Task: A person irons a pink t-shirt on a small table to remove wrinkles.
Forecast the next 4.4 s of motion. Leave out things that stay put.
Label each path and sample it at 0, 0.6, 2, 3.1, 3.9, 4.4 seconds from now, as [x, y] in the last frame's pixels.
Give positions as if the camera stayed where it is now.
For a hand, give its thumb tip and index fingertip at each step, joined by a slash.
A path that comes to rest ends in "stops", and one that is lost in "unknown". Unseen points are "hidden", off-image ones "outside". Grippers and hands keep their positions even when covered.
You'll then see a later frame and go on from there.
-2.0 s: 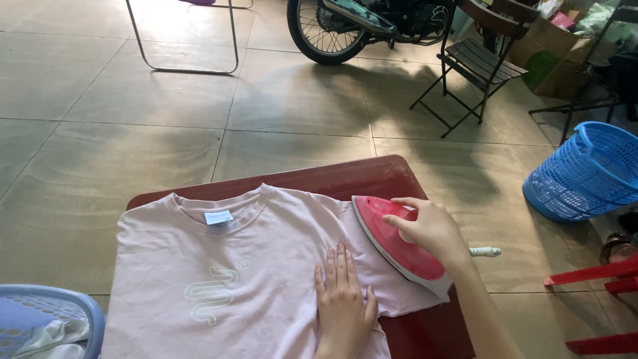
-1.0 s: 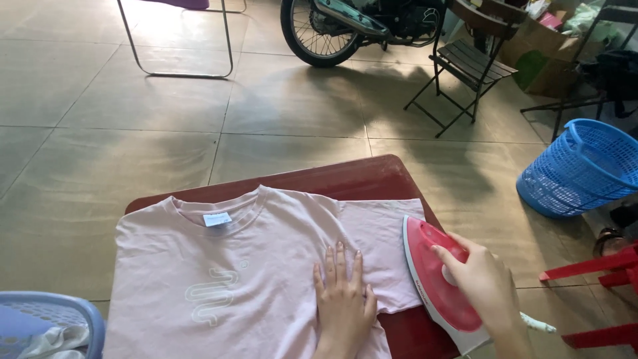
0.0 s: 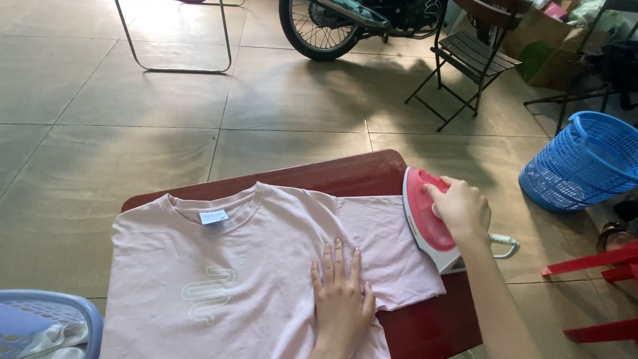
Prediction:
pink and white clothes iron: [432, 214] [435, 271] [431, 265] [416, 225] [401, 234] [398, 234]
right hand: [427, 185]/[439, 181] [426, 239]/[442, 226] [421, 233]/[437, 222] [402, 214]/[397, 193] [382, 220]/[383, 204] [377, 223]/[378, 204]

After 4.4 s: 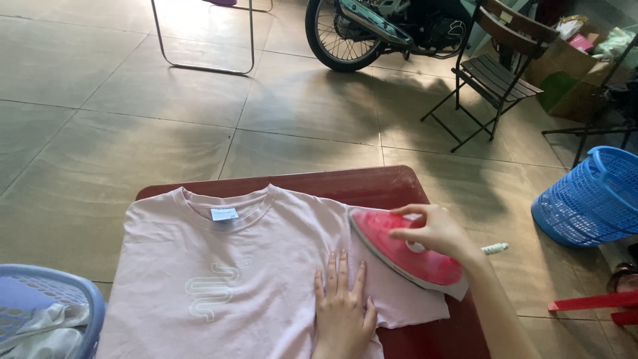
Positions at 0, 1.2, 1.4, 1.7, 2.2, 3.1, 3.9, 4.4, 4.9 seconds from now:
pink and white clothes iron: [408, 249] [403, 225] [405, 231] [421, 265] [445, 315] [443, 241] [430, 270] [422, 263] [413, 253]
left hand: [372, 301]/[364, 258] [373, 300]/[366, 259] [372, 303]/[365, 260] [371, 302]/[363, 261] [371, 302]/[363, 260] [369, 301]/[364, 261] [370, 303]/[362, 261] [370, 303]/[358, 259] [368, 301]/[343, 257]
right hand: [388, 236]/[390, 217] [387, 196]/[399, 186] [387, 208]/[396, 193] [404, 235]/[414, 218] [436, 284]/[447, 267] [440, 208]/[453, 208] [416, 263]/[411, 237] [405, 250]/[407, 228] [398, 228]/[410, 215]

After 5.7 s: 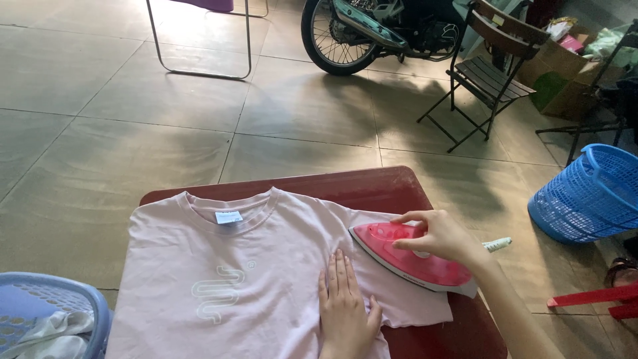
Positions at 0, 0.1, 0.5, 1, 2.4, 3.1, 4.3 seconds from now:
pink and white clothes iron: [412, 256] [412, 253] [411, 250] [406, 246] [445, 296] [443, 297] [437, 282]
right hand: [393, 244]/[393, 224] [392, 239]/[393, 221] [389, 237]/[391, 217] [387, 232]/[390, 215] [428, 264]/[441, 251] [430, 268]/[446, 251] [425, 250]/[436, 237]

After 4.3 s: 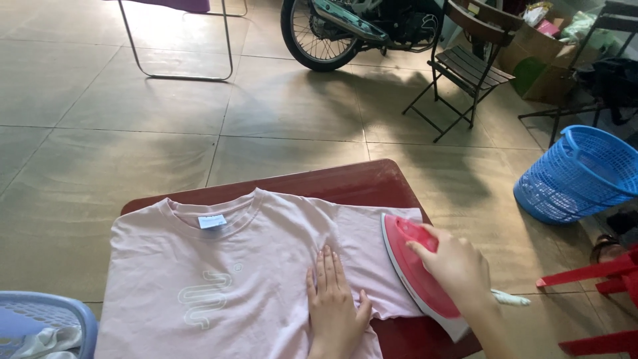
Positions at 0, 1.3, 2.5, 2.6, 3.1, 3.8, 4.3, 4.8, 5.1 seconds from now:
pink and white clothes iron: [422, 271] [396, 261] [379, 248] [381, 256] [378, 251] [380, 246] [378, 262] [377, 272] [374, 262]
left hand: [363, 293]/[334, 252] [359, 298]/[328, 256] [360, 299]/[328, 257] [361, 299]/[327, 256] [360, 299]/[327, 256] [277, 259]/[255, 228] [262, 260]/[233, 229] stops
right hand: [407, 241]/[419, 227] [381, 253]/[380, 229] [363, 235]/[370, 212] [364, 246]/[365, 220] [361, 241]/[363, 218] [363, 227]/[371, 208] [361, 261]/[357, 239] [354, 258]/[359, 255] [354, 237]/[362, 244]

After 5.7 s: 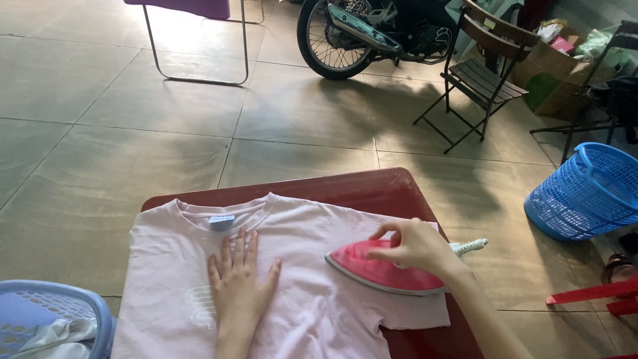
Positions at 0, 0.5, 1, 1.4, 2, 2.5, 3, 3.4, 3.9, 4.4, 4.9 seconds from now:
pink and white clothes iron: [388, 266] [363, 271] [338, 243] [338, 238] [327, 239] [321, 229] [316, 225] [318, 223] [328, 254] [346, 288] [332, 251]
left hand: [279, 260]/[252, 229] [278, 261]/[250, 229] [278, 261]/[251, 230] [277, 262]/[250, 230] [278, 262]/[251, 230] [277, 262]/[250, 231] [278, 262]/[251, 230] [278, 262]/[250, 231] [258, 260]/[251, 230] stops
right hand: [367, 251]/[374, 246] [345, 274]/[349, 249] [316, 231]/[332, 215] [316, 233]/[328, 213] [306, 233]/[318, 212] [297, 220]/[314, 201] [293, 215]/[311, 199] [292, 210]/[313, 195] [310, 259]/[315, 234] [348, 311]/[326, 290] [306, 241]/[319, 218]

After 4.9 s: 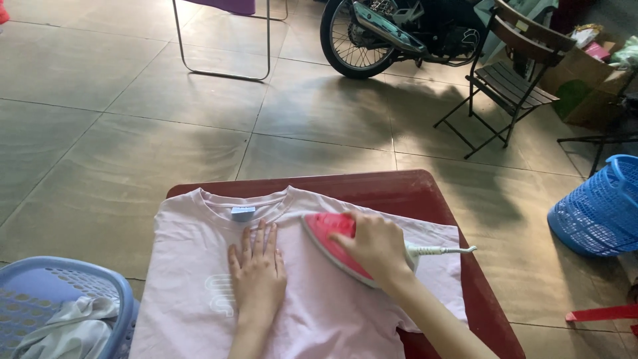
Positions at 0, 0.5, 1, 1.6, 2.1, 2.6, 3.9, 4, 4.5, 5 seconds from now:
pink and white clothes iron: [353, 248] [361, 245] [383, 235] [394, 263] [401, 253] [406, 239] [332, 195] [326, 193] stops
right hand: [327, 237]/[341, 215] [350, 253]/[344, 228] [361, 223]/[378, 204] [385, 270]/[378, 245] [383, 246]/[394, 223] [385, 218]/[405, 204] [313, 193]/[320, 171] [306, 190]/[314, 169] [302, 196]/[309, 172] [301, 187]/[311, 166]

